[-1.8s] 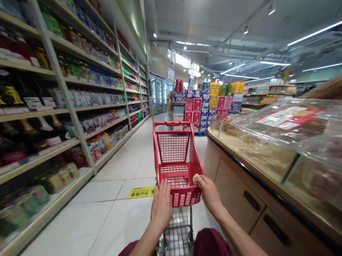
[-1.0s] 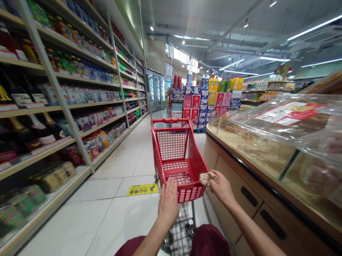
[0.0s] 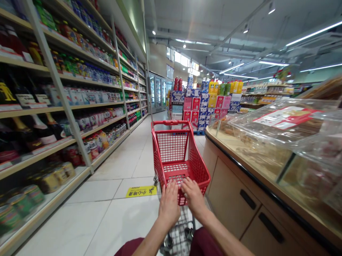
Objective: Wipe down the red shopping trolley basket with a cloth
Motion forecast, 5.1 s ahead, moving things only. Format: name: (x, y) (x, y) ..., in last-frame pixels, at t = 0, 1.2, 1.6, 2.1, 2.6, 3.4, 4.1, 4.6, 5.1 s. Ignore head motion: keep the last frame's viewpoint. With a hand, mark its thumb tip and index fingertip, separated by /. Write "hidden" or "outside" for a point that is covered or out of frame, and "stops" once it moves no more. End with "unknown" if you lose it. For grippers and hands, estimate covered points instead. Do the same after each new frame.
red shopping trolley: (177, 169) (177, 170) (178, 169) (179, 170) (178, 170) (179, 168) (176, 172) (170, 172) (172, 175)
small off-white cloth: (186, 181) (187, 182) (192, 180) (205, 179) (188, 183) (196, 180) (208, 181) (229, 179) (227, 181)
left hand: (175, 203)/(178, 185) (171, 205)/(178, 186) (172, 206)/(177, 186) (173, 208)/(178, 187) (172, 209)/(179, 188) (179, 187)/(177, 186) (170, 182)/(173, 168) (167, 183)/(169, 170) (170, 187)/(171, 173)
right hand: (192, 188)/(185, 182) (199, 193)/(189, 183) (199, 192)/(190, 181) (204, 191)/(196, 179) (199, 194)/(191, 183) (206, 189)/(198, 178) (214, 195)/(206, 181) (231, 183)/(227, 177) (223, 186)/(217, 177)

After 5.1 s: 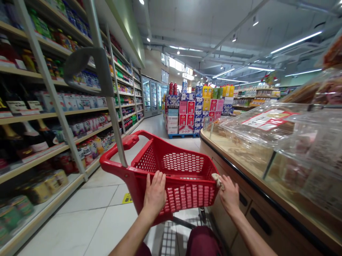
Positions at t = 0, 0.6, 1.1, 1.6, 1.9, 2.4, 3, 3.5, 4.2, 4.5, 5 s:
red shopping trolley: (166, 177) (165, 177) (166, 178) (167, 179) (168, 179) (168, 180) (169, 181) (170, 183) (170, 184) (172, 185) (171, 188)
small off-white cloth: (217, 180) (192, 181) (197, 185) (221, 183) (210, 180) (219, 181) (187, 180) (196, 180) (164, 176) (138, 172) (122, 172)
left hand: (164, 189)/(165, 175) (167, 191)/(168, 177) (167, 191)/(169, 176) (168, 192)/(170, 177) (166, 193)/(169, 177) (168, 195)/(170, 178) (168, 197)/(171, 179) (145, 186)/(143, 168) (128, 184)/(132, 166) (115, 186)/(123, 167) (110, 187)/(122, 166)
right hand: (214, 185)/(209, 176) (203, 189)/(196, 179) (196, 188)/(196, 178) (219, 188)/(216, 179) (215, 193)/(208, 182) (216, 191)/(210, 179) (202, 194)/(192, 182) (204, 192)/(196, 180) (169, 185)/(163, 172) (141, 184)/(131, 174) (132, 171)/(117, 170)

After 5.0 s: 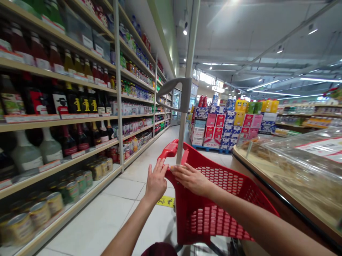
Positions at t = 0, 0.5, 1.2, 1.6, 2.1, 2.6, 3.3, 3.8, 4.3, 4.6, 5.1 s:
red shopping trolley: (211, 196) (211, 191) (212, 191) (212, 189) (209, 188) (205, 186) (203, 188) (202, 188) (202, 189) (204, 190) (206, 191)
small off-white cloth: (173, 169) (175, 191) (185, 176) (194, 175) (214, 184) (240, 194) (251, 204) (237, 200) (249, 249) (253, 217) (227, 230)
left hand: (160, 178)/(168, 164) (160, 178)/(169, 164) (164, 179)/(169, 164) (176, 182)/(180, 166) (197, 194)/(201, 179) (201, 199)/(204, 183) (195, 199)/(199, 184) (194, 201)/(199, 184) (195, 200)/(198, 182) (195, 200)/(199, 183) (197, 201)/(200, 184)
right hand: (180, 169)/(169, 166) (182, 207)/(174, 201) (190, 200)/(182, 191) (199, 195)/(191, 184) (228, 203)/(218, 187) (251, 214)/(241, 196) (257, 219)/(251, 202) (246, 219)/(239, 203) (262, 254)/(248, 233) (261, 240)/(249, 220) (235, 237)/(222, 222)

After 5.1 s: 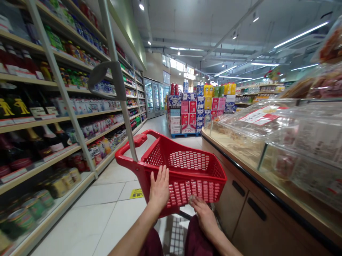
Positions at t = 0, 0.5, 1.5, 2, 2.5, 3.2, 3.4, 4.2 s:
red shopping trolley: (172, 174) (173, 174) (175, 175) (175, 175) (172, 172) (171, 171) (170, 170) (170, 167)
small off-white cloth: (192, 200) (177, 186) (150, 188) (152, 189) (191, 167) (218, 172) (201, 170) (202, 169)
left hand: (165, 185)/(167, 169) (160, 191)/(165, 174) (138, 189)/(139, 170) (137, 189)/(137, 171) (154, 179)/(158, 164) (169, 186)/(171, 169) (171, 186)/(172, 169) (172, 185)/(175, 169)
right hand: (198, 203)/(188, 195) (184, 197)/(175, 191) (150, 195)/(144, 193) (153, 191)/(145, 188) (191, 178)/(183, 168) (215, 184)/(210, 172) (212, 184)/(205, 172) (211, 183)/(204, 171)

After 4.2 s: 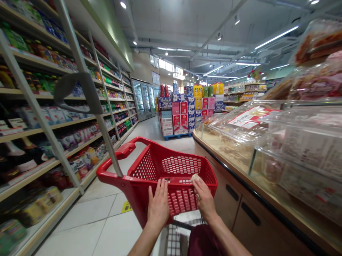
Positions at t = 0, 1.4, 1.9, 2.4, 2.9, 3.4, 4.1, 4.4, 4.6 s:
red shopping trolley: (161, 181) (161, 176) (161, 171) (157, 171) (151, 169) (153, 170) (150, 169) (144, 171) (144, 169)
small off-white cloth: (195, 178) (132, 168) (128, 145) (139, 153) (163, 165) (166, 155) (135, 161) (161, 161) (138, 160)
left hand: (165, 202)/(166, 183) (125, 180)/(126, 172) (134, 177)/(132, 177) (143, 177)/(141, 174) (144, 170)/(143, 160) (145, 165)/(146, 159) (137, 163)/(140, 156) (154, 161)/(158, 156) (142, 162)/(146, 156)
right hand: (205, 194)/(198, 181) (133, 180)/(129, 170) (135, 161)/(123, 160) (147, 164)/(135, 162) (165, 169)/(160, 161) (169, 162)/(163, 153) (169, 155)/(167, 151) (168, 156)/(169, 146) (170, 154)/(170, 145)

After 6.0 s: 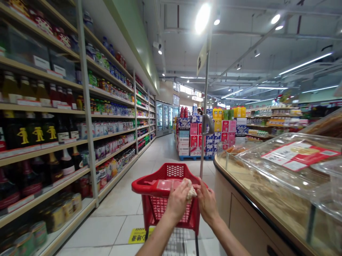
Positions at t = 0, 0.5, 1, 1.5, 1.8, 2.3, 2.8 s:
red shopping trolley: (171, 196) (172, 196) (175, 197) (175, 198) (177, 198) (178, 196) (178, 200)
small off-white cloth: (190, 190) (174, 186) (157, 184) (177, 190) (149, 186) (170, 187) (190, 191)
left hand: (183, 192)/(188, 186) (171, 190)/(176, 183) (165, 189)/(168, 183) (169, 193)/(172, 185) (157, 192)/(160, 183) (167, 193)/(171, 186) (183, 193)/(187, 187)

